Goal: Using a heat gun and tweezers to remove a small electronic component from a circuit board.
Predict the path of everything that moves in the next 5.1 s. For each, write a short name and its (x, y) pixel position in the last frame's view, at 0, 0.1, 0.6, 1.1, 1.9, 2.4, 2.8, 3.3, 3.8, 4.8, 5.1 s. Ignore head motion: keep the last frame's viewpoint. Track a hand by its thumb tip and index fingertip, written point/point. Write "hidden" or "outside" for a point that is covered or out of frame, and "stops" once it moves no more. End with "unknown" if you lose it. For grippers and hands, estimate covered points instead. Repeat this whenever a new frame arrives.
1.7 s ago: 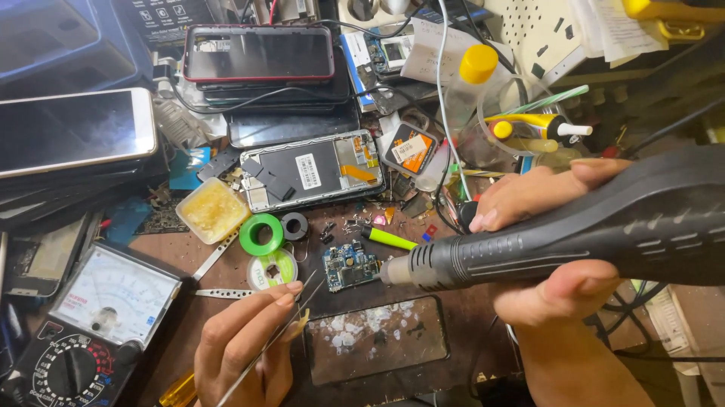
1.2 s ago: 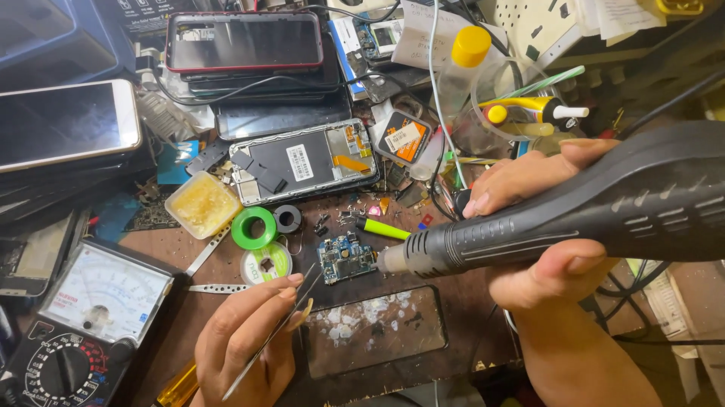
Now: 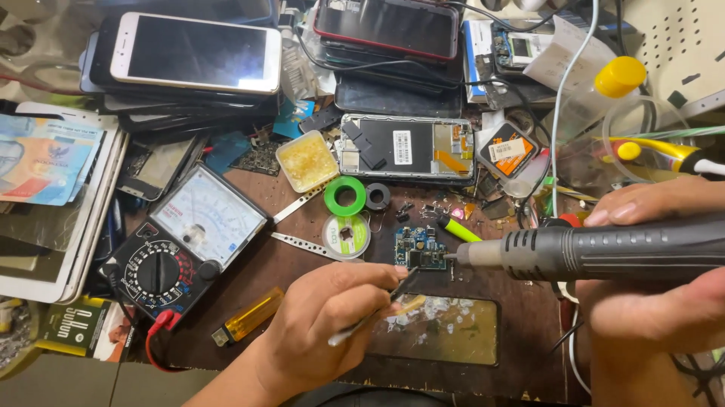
black heat gun: (606, 252) (599, 250) (578, 266) (586, 267) (592, 248) (611, 246) (594, 250) (585, 248) (580, 244) (570, 243) (571, 243)
metal tweezers: (376, 310) (373, 280) (372, 267) (369, 261) (379, 264) (372, 261) (369, 258) (365, 261) (376, 269) (367, 261) (366, 261)
left hand: (388, 303)/(380, 292) (385, 287)/(378, 276) (377, 271)/(377, 256) (377, 262)/(375, 254) (389, 268)/(387, 258) (386, 263)/(380, 256) (383, 261)/(378, 255) (377, 262)/(373, 260) (382, 270)/(381, 263) (377, 260)/(374, 257) (379, 260)/(374, 257)
right hand: outside/(634, 226) (718, 279)/(613, 226) (678, 308)/(602, 241) (675, 313)/(599, 248) (664, 278)/(589, 226) (664, 256)/(574, 234) (672, 275)/(584, 236) (654, 272)/(576, 225) (631, 261)/(552, 222) (598, 254)/(545, 227) (603, 264)/(549, 219)

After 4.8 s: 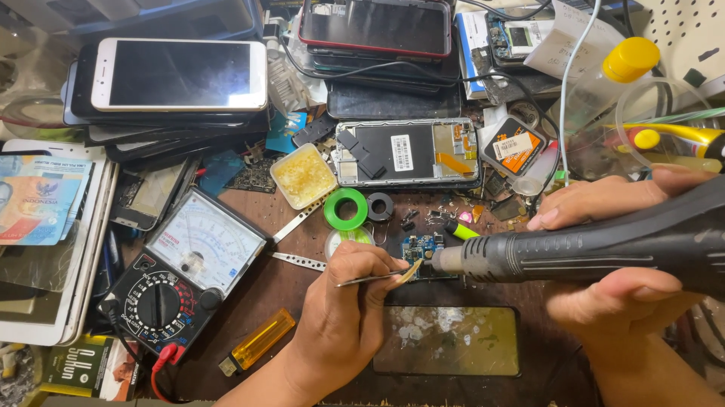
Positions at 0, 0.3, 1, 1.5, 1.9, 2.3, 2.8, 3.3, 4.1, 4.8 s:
black heat gun: (595, 250) (595, 250) (597, 254) (598, 260) (599, 260) (599, 259) (603, 252) (604, 247) (617, 250) (622, 253)
metal tweezers: (374, 278) (373, 278) (370, 276) (370, 276) (371, 277) (373, 278) (374, 280) (402, 292) (379, 276) (380, 270)
left hand: (385, 276)/(381, 274) (386, 276)/(381, 273) (384, 275)/(380, 273) (386, 276)/(380, 273) (387, 277)/(382, 274) (387, 278)/(383, 274) (387, 280)/(384, 276) (404, 293)/(402, 283) (389, 280)/(389, 271) (394, 275)/(391, 267)
right hand: (630, 267)/(563, 230) (638, 278)/(567, 221) (640, 284)/(564, 229) (654, 296)/(574, 234) (651, 295)/(587, 225) (646, 286)/(587, 234) (668, 277)/(568, 224) (673, 271)/(576, 227) (665, 278)/(574, 232) (676, 281)/(575, 237)

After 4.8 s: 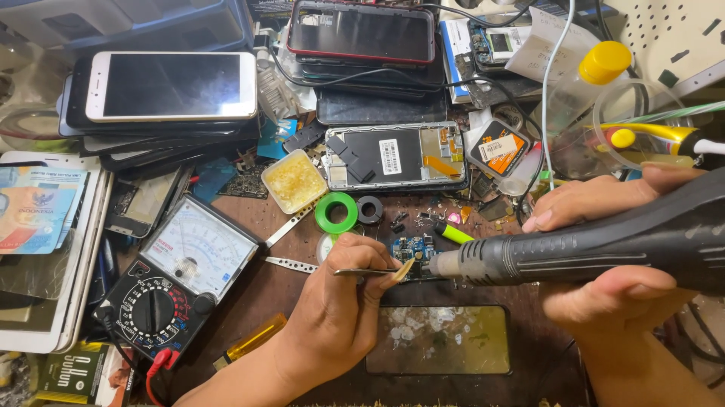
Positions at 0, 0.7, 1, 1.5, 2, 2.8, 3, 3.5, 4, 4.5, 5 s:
black heat gun: (595, 249) (598, 249) (606, 247) (590, 243) (584, 244) (591, 245) (600, 245) (647, 243) (642, 245) (653, 244) (659, 246)
metal tweezers: (369, 271) (346, 283) (372, 273) (346, 250) (363, 257) (366, 258) (361, 257) (355, 259) (350, 261) (340, 281) (349, 279)
orange lighter: (252, 341) (222, 331) stops
left hand: (383, 276)/(380, 268) (366, 280)/(357, 274) (382, 280)/(383, 269) (371, 259)/(364, 246) (376, 265)/(374, 257) (379, 266)/(377, 257) (378, 267)/(376, 255) (376, 267)/(372, 255) (378, 269)/(370, 255) (366, 280)/(357, 270) (379, 278)/(368, 269)
right hand: (639, 272)/(555, 235) (637, 281)/(563, 218) (638, 275)/(561, 226) (632, 277)/(544, 229) (636, 278)/(565, 216) (635, 277)/(555, 224) (628, 279)/(548, 226) (643, 281)/(541, 224) (651, 284)/(549, 223) (649, 280)/(547, 224) (660, 287)/(549, 224)

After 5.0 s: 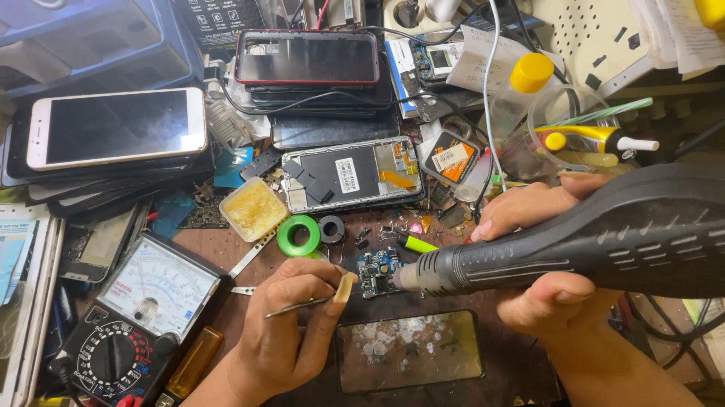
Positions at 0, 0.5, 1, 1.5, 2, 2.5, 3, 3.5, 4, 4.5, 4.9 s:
black heat gun: (578, 246) (573, 247) (570, 246) (573, 246) (574, 247) (570, 246) (560, 247) (568, 246) (553, 248) (536, 249) (532, 251)
metal tweezers: (307, 303) (318, 302) (314, 304) (316, 305) (316, 305) (321, 302) (321, 293) (322, 291) (321, 294) (326, 296) (322, 289)
right hand: (570, 289)/(491, 231) (571, 290)/(489, 231) (566, 289)/(492, 227) (568, 288)/(490, 229) (572, 290)/(492, 228) (561, 287)/(487, 230) (565, 291)/(494, 230) (576, 295)/(503, 229) (580, 292)/(504, 227) (564, 293)/(505, 225) (559, 290)/(514, 216)

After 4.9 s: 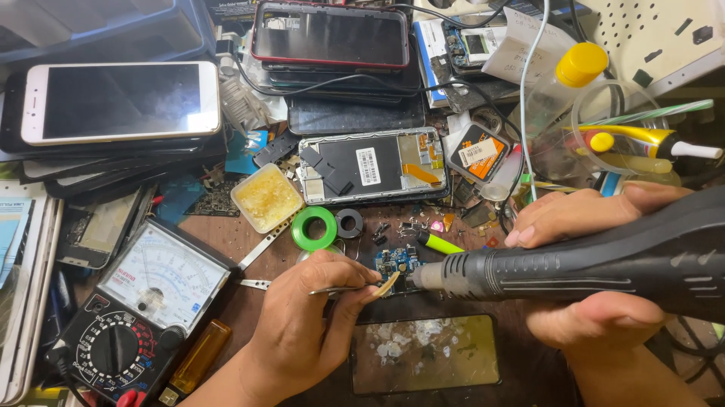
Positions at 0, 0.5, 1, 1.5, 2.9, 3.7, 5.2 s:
black heat gun: (587, 265) (570, 265) (574, 271) (576, 269) (581, 266) (580, 262) (578, 269)
right hand: (631, 315)/(560, 222) (622, 314)/(535, 240) (632, 327)/(545, 242) (623, 323)/(546, 234) (619, 315)/(617, 204) (605, 313)/(551, 220) (604, 322)/(597, 221)

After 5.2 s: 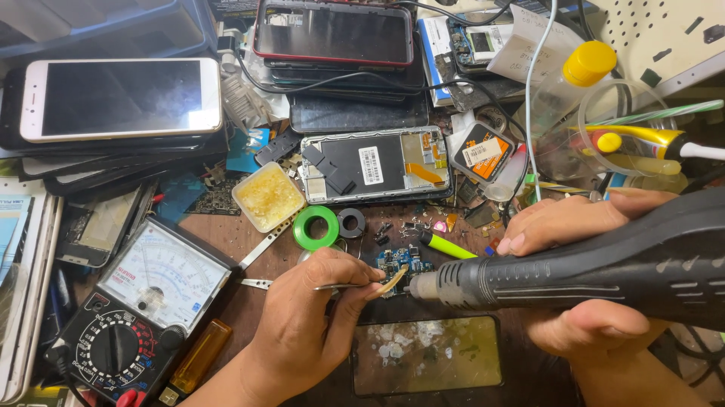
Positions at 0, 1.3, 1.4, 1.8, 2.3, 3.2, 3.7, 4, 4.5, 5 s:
black heat gun: (587, 272) (585, 262) (585, 261) (584, 261) (585, 273) (588, 261) stops
right hand: (616, 327)/(607, 223) (619, 309)/(538, 231) (613, 309)/(533, 233) (606, 312)/(519, 234) (616, 323)/(600, 217) (619, 311)/(534, 235) (606, 295)/(530, 234) (612, 293)/(535, 234) (612, 298)/(530, 233) (608, 303)/(530, 235)

